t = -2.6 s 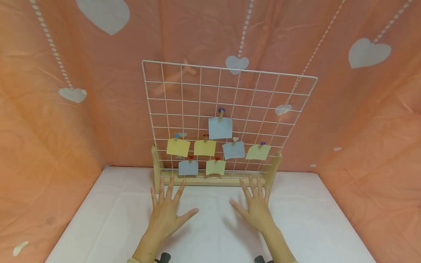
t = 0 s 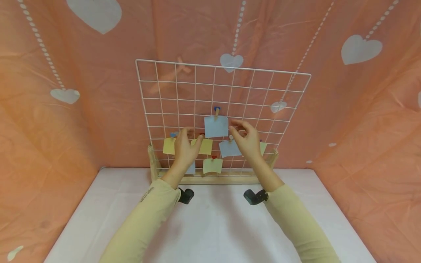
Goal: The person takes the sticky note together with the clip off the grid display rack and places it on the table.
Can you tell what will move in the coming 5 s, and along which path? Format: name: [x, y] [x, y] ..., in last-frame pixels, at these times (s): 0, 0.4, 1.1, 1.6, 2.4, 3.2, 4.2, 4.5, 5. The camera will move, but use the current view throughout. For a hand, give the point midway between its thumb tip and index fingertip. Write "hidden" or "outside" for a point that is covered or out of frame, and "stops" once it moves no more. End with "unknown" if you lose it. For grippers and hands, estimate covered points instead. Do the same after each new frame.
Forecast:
blue sticky note: [216, 127] [216, 127] [214, 127] [213, 128] [213, 127] [212, 133] [198, 148] [193, 152] [186, 159]
dark blue heart clip: [217, 113] [217, 113] [217, 113] [217, 111] [217, 112] [224, 113] [230, 133] [235, 139] [242, 148]
left hand: [196, 133] [200, 129] [203, 124] [204, 124] [203, 124] [197, 130] [184, 145] [179, 150] [172, 157]
right hand: [228, 125] [223, 117] [217, 109] [215, 109] [214, 110] [222, 111] [229, 133] [233, 138] [240, 148]

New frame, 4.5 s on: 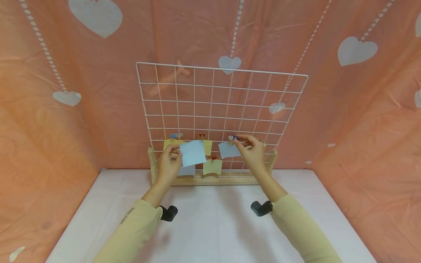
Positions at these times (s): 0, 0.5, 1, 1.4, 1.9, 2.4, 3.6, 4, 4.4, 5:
blue sticky note: [193, 153] [186, 161] [176, 170] [172, 177] [167, 183] [158, 193] [145, 206] [144, 209] [144, 209] [148, 210]
dark blue heart clip: [234, 140] [241, 149] [246, 161] [249, 168] [253, 177] [256, 187] [264, 197] [263, 202] stops
left hand: [179, 151] [172, 158] [162, 169] [157, 175] [152, 183] [143, 193] [129, 205] [128, 207] [129, 207] [128, 200]
right hand: [233, 139] [240, 149] [245, 161] [247, 167] [251, 176] [256, 186] [264, 197] [264, 200] [264, 201] [263, 193]

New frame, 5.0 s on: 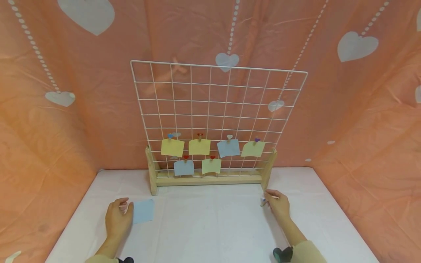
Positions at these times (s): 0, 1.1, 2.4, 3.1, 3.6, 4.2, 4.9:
left hand: [126, 201] [142, 184] [154, 166] [157, 157] [158, 152] [160, 148] [160, 147]
right hand: [263, 192] [239, 176] [210, 165] [192, 156] [180, 148] [169, 138] [167, 135]

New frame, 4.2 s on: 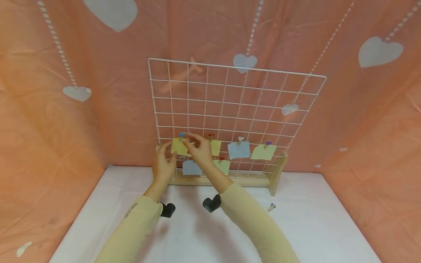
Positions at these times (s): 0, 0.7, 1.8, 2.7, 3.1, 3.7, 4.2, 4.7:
yellow sticky note: [179, 147] [179, 147] [179, 151] [181, 160] [183, 166] [183, 172] [183, 178] [182, 184]
light blue heart clip: [182, 137] [182, 135] [183, 136] [191, 142] [201, 150] [210, 155] [220, 161] [227, 169]
left hand: [171, 147] [171, 146] [170, 150] [168, 160] [168, 165] [169, 171] [170, 176] [168, 182]
right hand: [181, 138] [178, 134] [179, 134] [190, 140] [199, 147] [209, 153] [218, 159] [225, 167]

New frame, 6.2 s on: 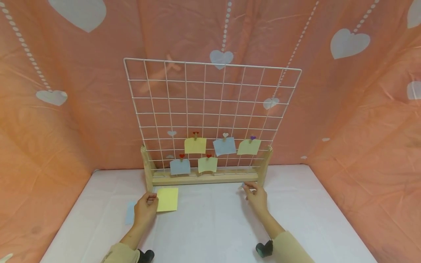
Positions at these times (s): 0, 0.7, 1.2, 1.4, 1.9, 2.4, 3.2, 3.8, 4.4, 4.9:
light blue heart clip: [243, 188] [251, 195] [255, 195] stops
left hand: [153, 198] [154, 204] [156, 206] [157, 207] [156, 203] [154, 191] [162, 176] [172, 169] [178, 158] [179, 151]
right hand: [241, 185] [251, 193] [256, 194] [256, 193] [256, 192] [250, 187] [233, 173] [218, 164] [208, 153] [200, 141]

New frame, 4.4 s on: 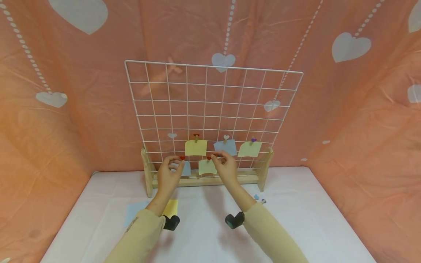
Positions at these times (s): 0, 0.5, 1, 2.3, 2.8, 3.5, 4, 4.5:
yellow sticky note: [196, 148] [196, 148] [196, 148] [194, 157] [190, 166] [187, 176] [186, 181] [186, 186]
red heart clip: [196, 137] [196, 137] [196, 137] [201, 142] [209, 150] [218, 160] [227, 168] [236, 176]
left hand: [179, 160] [179, 153] [183, 150] [183, 157] [178, 167] [175, 177] [174, 183] [175, 187]
right hand: [208, 155] [201, 143] [195, 138] [198, 142] [206, 150] [216, 160] [224, 167] [234, 175]

